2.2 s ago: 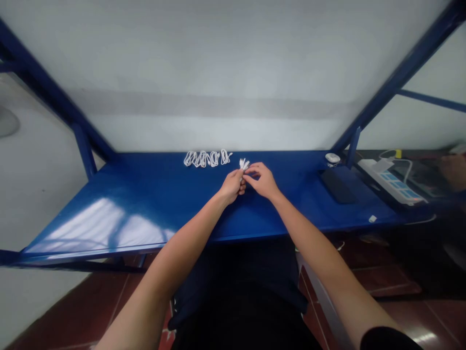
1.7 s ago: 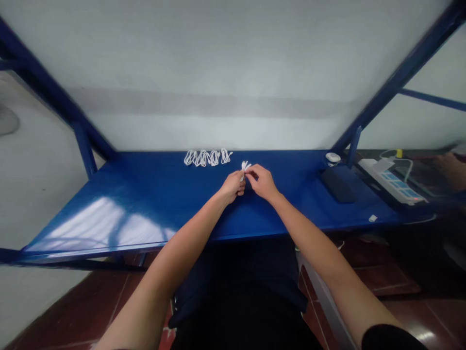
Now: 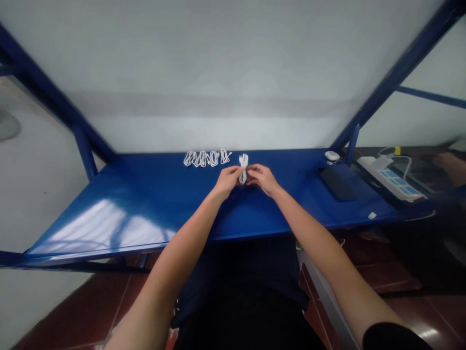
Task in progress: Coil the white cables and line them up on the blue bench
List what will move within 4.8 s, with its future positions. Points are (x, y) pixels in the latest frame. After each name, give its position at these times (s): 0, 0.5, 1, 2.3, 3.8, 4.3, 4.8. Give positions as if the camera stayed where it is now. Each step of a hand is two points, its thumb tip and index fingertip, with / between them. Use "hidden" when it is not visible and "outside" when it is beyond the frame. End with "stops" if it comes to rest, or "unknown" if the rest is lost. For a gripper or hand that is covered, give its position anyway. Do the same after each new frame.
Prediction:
white cable: (243, 169) (248, 171) (242, 174) (237, 178) stops
left hand: (246, 168)/(247, 173) (248, 174)/(249, 174) (246, 171)/(245, 177) (233, 189)/(227, 173) (237, 192)/(227, 171) stops
right hand: (247, 169)/(247, 171) (247, 175)/(249, 171) (245, 174)/(245, 174) (243, 188)/(244, 172) unknown

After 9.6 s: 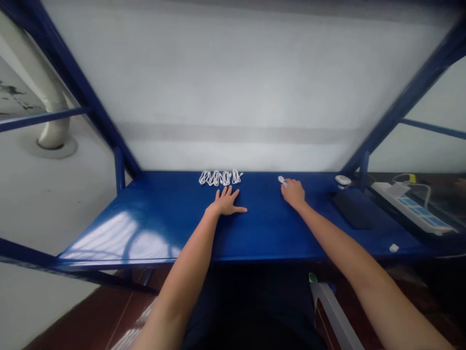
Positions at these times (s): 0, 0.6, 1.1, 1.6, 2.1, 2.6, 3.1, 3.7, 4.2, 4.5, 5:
white cable: (285, 184) (297, 181) (296, 177) stops
white cable: (236, 176) (236, 176) (236, 176) (243, 194) (244, 192) (245, 192) (245, 191) (242, 193) (245, 193) stops
left hand: (248, 210)/(238, 189) (248, 211)/(239, 189) (233, 197)/(236, 192) (238, 198)/(240, 197) (246, 202)/(246, 201) (243, 201)/(243, 202) (244, 194)/(241, 195) (238, 199)/(237, 198) (242, 198)/(241, 195) stops
right hand: (283, 185)/(284, 183) (276, 180)/(279, 174) (236, 185)/(236, 180) (246, 202)/(244, 202) (251, 198)/(247, 199) (251, 199)/(249, 201) (248, 204)/(240, 203) (251, 198)/(245, 192) (253, 193)/(251, 192) (251, 194)/(247, 196) (251, 198)/(250, 194)

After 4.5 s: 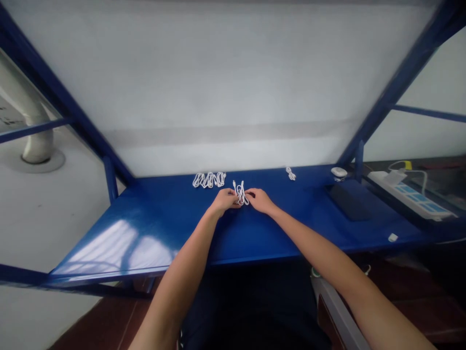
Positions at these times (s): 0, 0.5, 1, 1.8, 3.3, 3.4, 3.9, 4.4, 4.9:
white cable: (241, 194) (241, 195) (238, 191) (225, 203) (202, 206) (206, 199) (220, 195) (222, 195) (216, 195)
left hand: (240, 199)/(237, 196) (240, 199)/(236, 196) (236, 196)/(234, 194) (208, 207)/(206, 212) (91, 227)/(94, 229) (108, 222)/(112, 224) (168, 209)/(167, 212) (194, 214)/(191, 207) (194, 223)/(192, 225)
right hand: (246, 194)/(242, 196) (247, 198)/(245, 194) (245, 197)/(243, 197) (264, 201)/(264, 201) (294, 195)/(294, 195) (294, 195)/(294, 196) (288, 203)/(285, 202) (286, 209)/(284, 207) (223, 197)/(219, 194)

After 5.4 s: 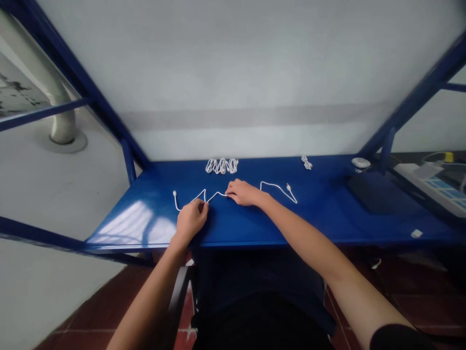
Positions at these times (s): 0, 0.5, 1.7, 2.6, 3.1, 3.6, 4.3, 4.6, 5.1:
white cable: (224, 195) (226, 196) (226, 201) (225, 196) (231, 195) (233, 199) (231, 199) (231, 199) (238, 195)
left hand: (207, 203)/(206, 207) (208, 201)/(208, 204) (221, 206)/(220, 204) (228, 207)/(226, 208) (226, 203)/(223, 203) (235, 207)/(239, 191) (239, 218)/(245, 204) (239, 216)/(247, 202) (250, 212)/(249, 210)
right hand: (228, 195)/(225, 197) (230, 195)/(230, 202) (238, 203)/(238, 206) (233, 187)/(232, 182) (271, 204)/(271, 203) (263, 208)/(263, 208) (269, 197)/(268, 198) (273, 187)/(274, 187) (281, 194)/(279, 194)

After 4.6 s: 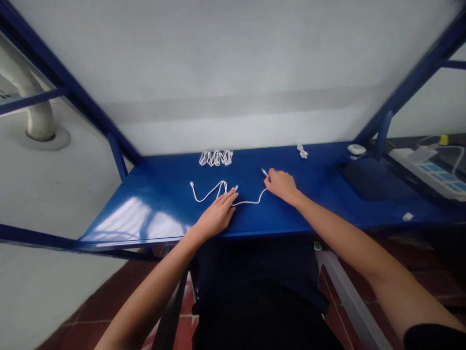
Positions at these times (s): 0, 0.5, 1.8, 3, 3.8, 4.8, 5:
white cable: (226, 192) (233, 187) (233, 188) (233, 192) (231, 193) (250, 182) (251, 182)
left hand: (235, 209)/(242, 194) (245, 204)/(244, 202) (244, 203)/(244, 200) (203, 190)/(198, 190) (163, 195)/(160, 196) (251, 192)/(244, 194) (242, 191)/(240, 193)
right hand: (269, 178)/(270, 178) (277, 185)/(274, 185) (257, 190)/(257, 190) (277, 190)/(277, 191) (310, 179)/(312, 179) (254, 191)/(253, 191) (258, 192)/(260, 194)

